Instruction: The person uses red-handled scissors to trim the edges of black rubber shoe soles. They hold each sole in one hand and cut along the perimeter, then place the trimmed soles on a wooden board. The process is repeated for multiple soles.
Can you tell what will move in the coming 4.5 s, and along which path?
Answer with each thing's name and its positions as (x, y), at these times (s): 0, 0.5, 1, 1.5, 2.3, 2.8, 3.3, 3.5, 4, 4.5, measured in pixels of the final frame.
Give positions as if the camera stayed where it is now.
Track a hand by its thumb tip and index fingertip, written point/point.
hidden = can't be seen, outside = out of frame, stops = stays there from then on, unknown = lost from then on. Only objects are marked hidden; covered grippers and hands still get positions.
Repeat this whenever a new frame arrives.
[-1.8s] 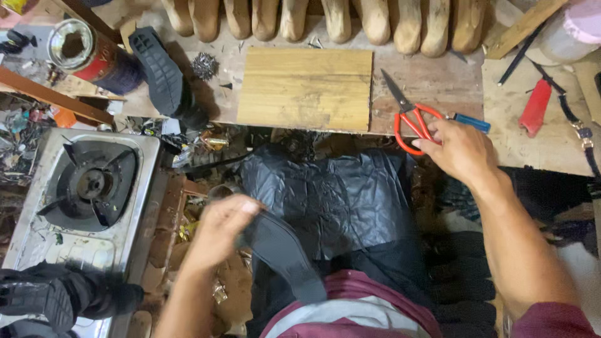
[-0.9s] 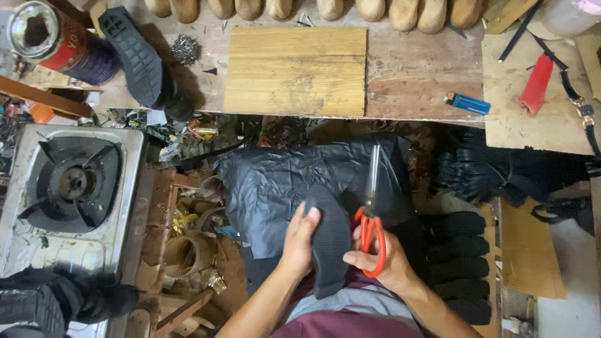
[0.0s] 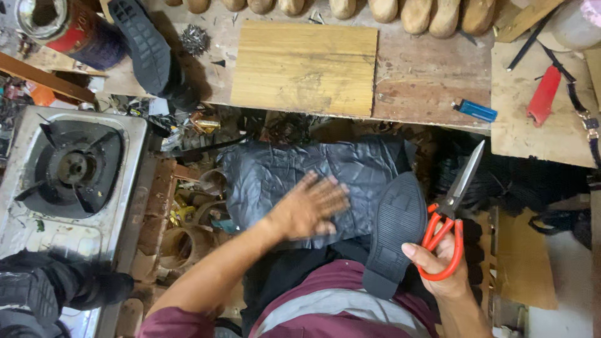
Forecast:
red-handled scissors: (446, 212) (418, 201) (377, 238) (357, 251) (360, 263) (351, 259) (354, 263) (356, 260) (363, 268) (361, 257)
black rubber shoe sole: (396, 233) (370, 222) (274, 178) (277, 189) (272, 193) (287, 202) (281, 201) (297, 207) (311, 210) (314, 211)
left hand: (347, 220)/(357, 181) (360, 251)/(371, 230) (293, 200)/(288, 177) (288, 209)/(279, 183) (287, 214)/(283, 190) (303, 225)/(297, 195) (293, 212)/(288, 190) (310, 220)/(304, 198) (315, 225)/(310, 194) (318, 227)/(319, 207)
right hand: (401, 241)/(418, 222) (379, 233)/(396, 207) (361, 254)/(368, 233) (350, 282)/(360, 249) (356, 295)/(361, 264) (344, 282)/(355, 260) (350, 291)/(355, 271) (349, 287)/(354, 264) (356, 280)/(356, 269) (361, 275)/(365, 274)

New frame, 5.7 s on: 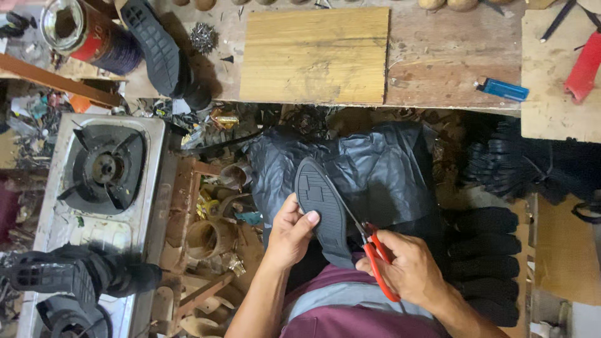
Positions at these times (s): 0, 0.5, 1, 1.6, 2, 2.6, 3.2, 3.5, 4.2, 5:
red-handled scissors: (368, 242) (366, 241) (377, 235) (370, 239) (390, 254) (395, 260) (393, 263) (402, 269) (401, 265) (384, 219)
black rubber shoe sole: (322, 208) (326, 219) (318, 215) (326, 227) (318, 230) (320, 237) (325, 245) (326, 247) (331, 252) (348, 222)
left hand: (315, 214)/(317, 196) (318, 224)/(323, 200) (301, 213)/(311, 194) (312, 223)/(322, 207) (304, 226)/(314, 211) (309, 234)/(319, 222) (312, 243)/(323, 225) (313, 248)/(327, 197) (320, 257)/(337, 201) (312, 218)/(326, 192)
right hand: (359, 263)/(371, 251) (355, 265)/(374, 249) (363, 258)/(378, 241) (356, 273)/(377, 243) (380, 291)/(395, 252) (389, 298)/(399, 249) (388, 302)/(403, 260) (406, 301)/(422, 273) (404, 295)/(417, 269) (365, 249)/(368, 223)

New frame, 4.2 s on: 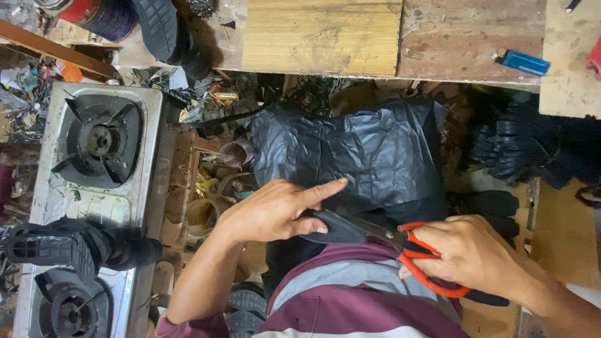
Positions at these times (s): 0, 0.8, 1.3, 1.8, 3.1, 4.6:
red-handled scissors: (404, 244) (389, 198) (379, 218) (382, 233) (387, 239) (391, 238)
black rubber shoe sole: (335, 229) (351, 201) (326, 179) (304, 176) (311, 184) (347, 208)
left hand: (323, 234)/(343, 178) (316, 196)/(329, 171) (323, 187)/(323, 166) (312, 192)/(306, 166) (309, 192)/(315, 178) (346, 202)/(348, 178)
right hand: (406, 273)/(421, 248) (368, 228)/(372, 202) (365, 236)/(379, 228) (372, 258)/(386, 232) (384, 259)/(388, 247) (378, 235)/(376, 234)

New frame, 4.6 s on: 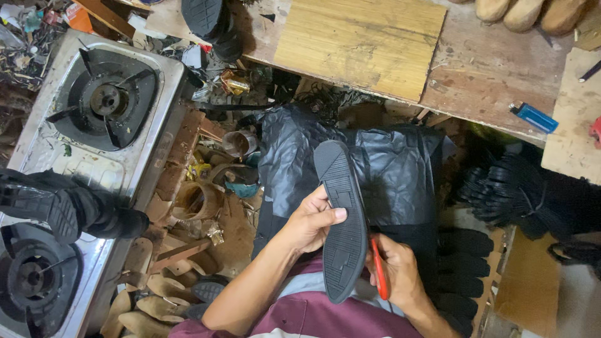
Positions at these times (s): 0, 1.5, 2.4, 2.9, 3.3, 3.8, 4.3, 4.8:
red-handled scissors: (377, 257) (358, 222) (392, 239) (381, 231) (375, 214) (382, 219) (369, 224) (368, 222)
black rubber shoe sole: (344, 220) (326, 191) (331, 201) (308, 214) (311, 226) (308, 222) (331, 44) (364, 39)
left hand: (344, 214)/(350, 191) (310, 189)/(322, 182) (316, 204)/(330, 178) (297, 183)/(318, 140) (293, 167)/(339, 170) (306, 172)/(334, 184) (335, 85)/(306, 56) (371, 100)/(346, 57)
right hand: (364, 252)/(362, 250) (341, 245)/(362, 211) (383, 272)/(404, 246) (372, 248)/(389, 235) (362, 236)/(392, 219) (373, 238)/(392, 225) (363, 236)/(377, 224) (363, 233)/(376, 220)

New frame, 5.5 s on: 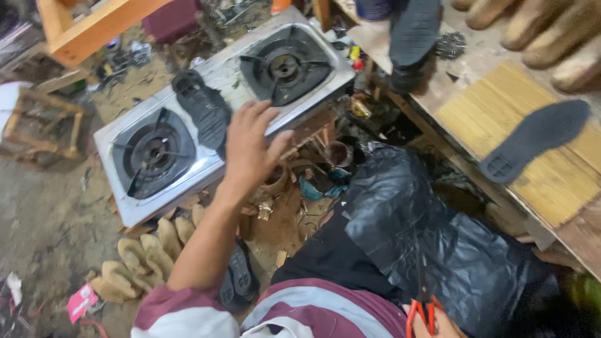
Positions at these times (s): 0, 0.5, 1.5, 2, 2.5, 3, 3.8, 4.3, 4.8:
red-handled scissors: (423, 299) (411, 301) (475, 327) (429, 306) (404, 307) (398, 313) (391, 310) (388, 312) (392, 314)
black rubber shoe sole: (415, 24) (415, 24) (428, 307) (377, 177) (383, 202) (384, 211) (387, 223) (379, 220) (388, 240)
left hand: (287, 135)/(275, 111) (408, 95)/(402, 60) (431, 284)/(451, 256) (380, 211)/(387, 189) (376, 233)/(390, 205) (372, 229)/(387, 213) (379, 242)/(390, 221) (378, 233)/(390, 216) (380, 256)/(393, 243)
right hand: (395, 316)/(405, 296) (397, 305)/(416, 297) (428, 314)/(456, 305) (405, 316)/(422, 305) (377, 320)/(410, 299) (379, 325)/(398, 318) (375, 319)/(388, 316) (366, 332)/(386, 315) (368, 322)/(386, 320)

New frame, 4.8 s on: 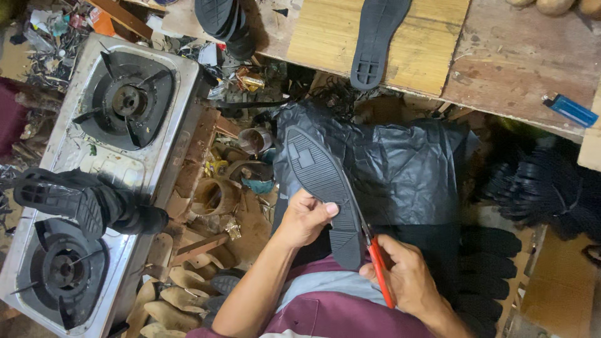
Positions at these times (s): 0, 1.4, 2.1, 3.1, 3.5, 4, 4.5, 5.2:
red-handled scissors: (373, 246) (363, 234) (370, 245) (369, 236) (371, 237) (382, 237) (399, 239) (409, 258)
black rubber shoe sole: (327, 193) (323, 191) (321, 204) (330, 207) (331, 206) (328, 203) (324, 207) (317, 225)
left hand: (334, 208)/(337, 189) (324, 203)/(327, 182) (316, 213)/(325, 194) (322, 206)/(329, 186) (324, 206)/(331, 189) (317, 205)/(326, 188) (312, 209)/(323, 194) (310, 225)/(317, 215)
right hand: (358, 268)/(372, 254) (344, 258)/(370, 228) (357, 270)/(377, 247) (353, 262)/(377, 237) (353, 264)/(379, 242) (366, 266)/(388, 237) (387, 276)/(401, 235) (411, 295)/(430, 270)

